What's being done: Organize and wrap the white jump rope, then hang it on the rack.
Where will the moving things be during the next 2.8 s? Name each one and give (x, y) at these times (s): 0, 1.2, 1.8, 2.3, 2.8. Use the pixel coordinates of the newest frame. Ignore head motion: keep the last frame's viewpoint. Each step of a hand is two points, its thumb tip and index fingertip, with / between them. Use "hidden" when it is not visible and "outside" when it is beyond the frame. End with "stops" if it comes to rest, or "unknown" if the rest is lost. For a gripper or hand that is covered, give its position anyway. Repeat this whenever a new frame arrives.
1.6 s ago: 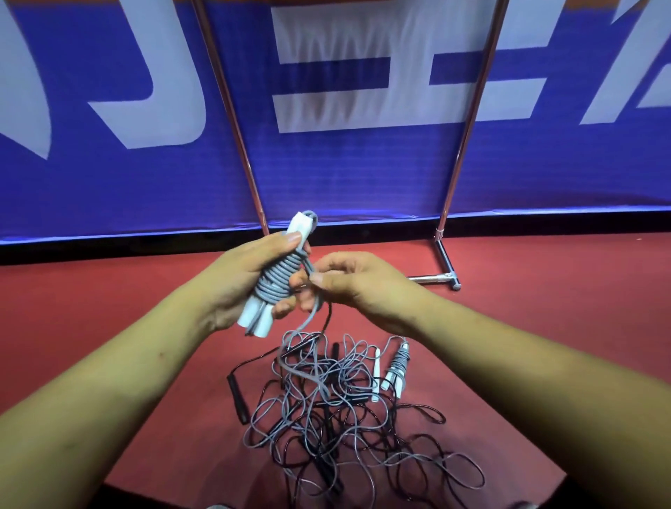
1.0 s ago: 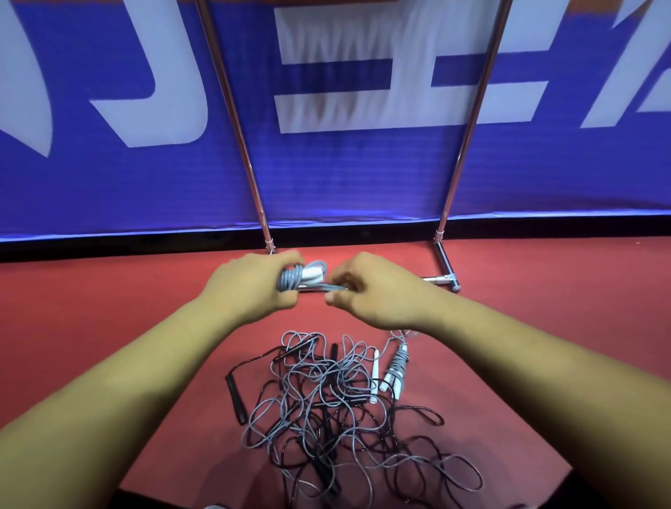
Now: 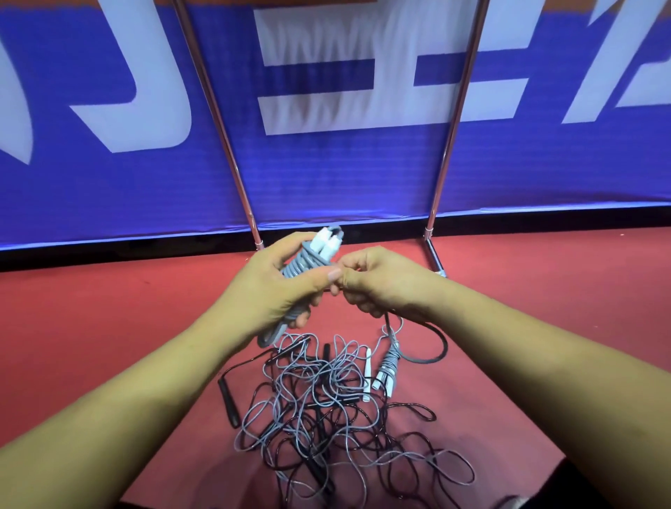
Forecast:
grey jump rope with white handles: (302, 271) (307, 290) (291, 270) (331, 335) (306, 300)
left hand: (343, 274)/(333, 249) (347, 295)/(329, 313) (324, 273)/(314, 263) (363, 366)/(307, 342) (345, 311)/(343, 287)
right hand: (325, 268)/(336, 292) (336, 284)/(353, 278) (331, 271)/(341, 295) (346, 314)/(342, 323) (314, 244)/(336, 266)

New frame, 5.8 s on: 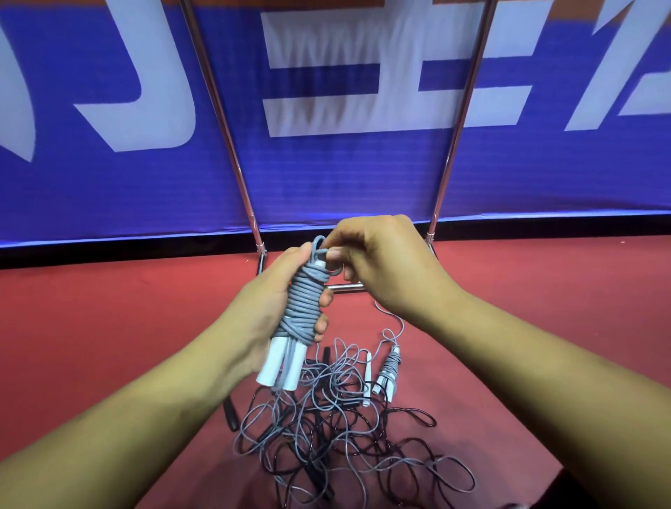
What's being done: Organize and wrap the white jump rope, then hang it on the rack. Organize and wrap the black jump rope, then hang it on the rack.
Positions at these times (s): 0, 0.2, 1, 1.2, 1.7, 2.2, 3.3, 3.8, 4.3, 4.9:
grey jump rope with white handles: (301, 310) (298, 311) (290, 316) (288, 313) (300, 276) (272, 69) outside outside stops
left hand: (317, 239)/(332, 267) (314, 245)/(326, 270) (316, 254)/(326, 277) (313, 246)/(319, 262) (323, 208)/(324, 225) outside outside (243, 51)/(241, 61) (314, 295)/(312, 297) (311, 388)/(316, 391)
right hand: (343, 252)/(326, 257) (333, 249)/(319, 240) (314, 254)/(334, 256) (322, 244)/(318, 249) (346, 166)/(342, 171) outside outside (292, 19)/(293, 34) (359, 279)/(366, 289) (337, 379)/(335, 380)

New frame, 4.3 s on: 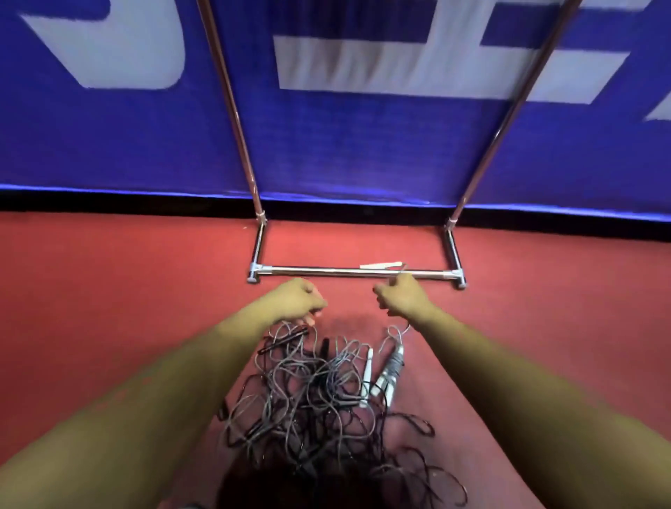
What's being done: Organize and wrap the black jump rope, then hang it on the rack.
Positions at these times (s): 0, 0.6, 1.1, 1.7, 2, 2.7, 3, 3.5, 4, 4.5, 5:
grey jump rope with black handles: (312, 376) (313, 378) (326, 355) (322, 291) (299, 312) (325, 332) (321, 350) (339, 303) (327, 312) (342, 259) (323, 327)
left hand: (320, 306)/(318, 311) (306, 391)/(311, 394) (312, 351)/(315, 353) (275, 264)/(276, 273) (303, 264)/(304, 278) (284, 287)/(279, 310) (326, 321)/(323, 339) (328, 366)/(308, 380) (346, 342)/(332, 369) (293, 336)/(276, 351) (330, 339)/(315, 377)
right hand: (374, 291)/(382, 305) (335, 385)/(333, 384) (339, 336)/(341, 344) (365, 242)/(378, 270) (350, 326)/(337, 278) (395, 271)/(399, 293) (333, 291)/(330, 323) (496, 178)/(503, 228) (349, 337)/(356, 342) (456, 228)/(461, 266) (330, 367)/(328, 364)

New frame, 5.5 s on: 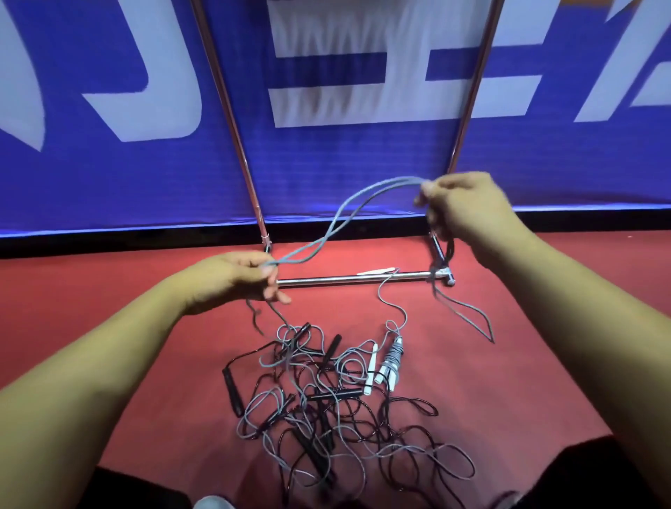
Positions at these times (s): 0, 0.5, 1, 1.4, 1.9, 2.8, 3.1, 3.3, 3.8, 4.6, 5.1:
grey jump rope with black handles: (335, 226) (328, 264) (355, 244) (333, 277) (357, 257) (324, 266) (302, 295) (307, 303) (321, 305) (338, 271) (315, 220)
left hand: (285, 274)/(270, 286) (323, 267)/(316, 288) (306, 275)/(295, 294) (331, 268)/(316, 292) (308, 292)/(302, 308) (331, 278)/(327, 286) (336, 288)/(337, 292) (336, 298)/(340, 292) (349, 295)/(360, 291) (349, 296)/(352, 292) (332, 237)/(345, 252)
right hand: (424, 188)/(419, 209) (340, 261)/(340, 280) (428, 233)/(423, 234) (324, 283)/(333, 300) (423, 208)/(426, 223) (386, 197)/(384, 220) (421, 181)/(412, 202) (409, 235)/(409, 224) (374, 252)/(371, 260) (388, 216)/(383, 224) (380, 209)/(380, 237)

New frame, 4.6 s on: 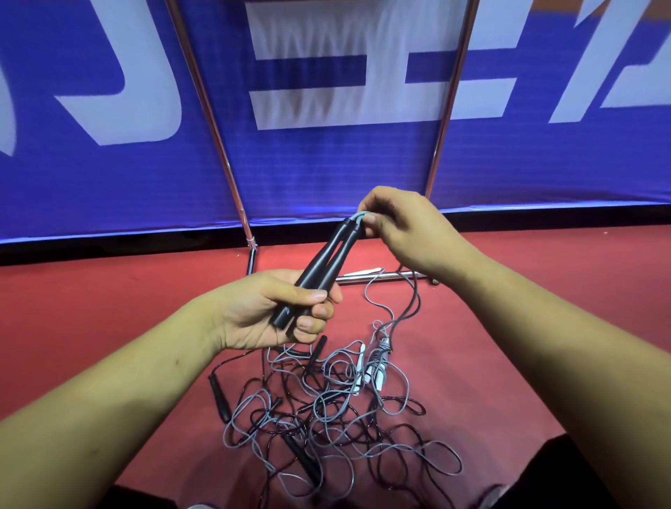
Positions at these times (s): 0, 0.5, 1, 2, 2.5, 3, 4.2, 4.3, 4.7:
grey jump rope with black handles: (318, 273) (294, 222) (230, 219) (287, 242) (306, 252) (304, 272) (279, 198) (260, 198) (258, 240)
left hand: (327, 297)/(333, 293) (310, 238)/(324, 253) (238, 205)/(258, 205) (311, 262)/(311, 250) unknown
right hand: (367, 216)/(362, 224) (359, 210)/(360, 237) (296, 282)/(294, 311) (313, 247)/(325, 255) (323, 252)/(335, 197) (327, 256)/(339, 258) (328, 281)/(321, 294) (311, 306)/(308, 321) (263, 334)/(268, 353)

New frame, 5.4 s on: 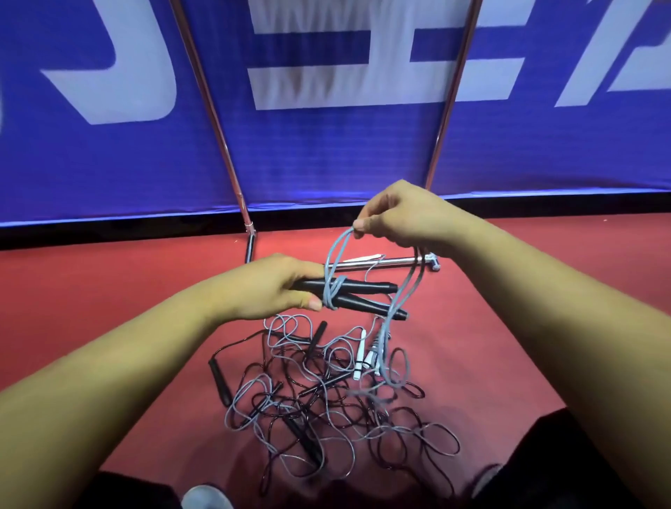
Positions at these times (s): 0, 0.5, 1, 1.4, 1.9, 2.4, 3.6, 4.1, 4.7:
grey jump rope with black handles: (338, 293) (326, 242) (301, 233) (307, 278) (319, 290) (331, 302) (298, 264) (328, 303) (289, 219)
left hand: (321, 306)/(345, 289) (313, 265)/(332, 249) (291, 253)/(309, 213) (296, 299)/(315, 265) (347, 317)/(332, 289) (330, 331)/(318, 311) (303, 284)/(300, 267) (350, 327)/(309, 312) (311, 238)/(297, 228)
right hand: (356, 224)/(359, 238) (352, 245)/(350, 252) (339, 263)/(346, 271) (324, 278)/(326, 283) (310, 279)/(324, 251) (346, 268)/(346, 264) (316, 270)/(329, 277) (319, 294)/(333, 275) (318, 250)/(313, 268)

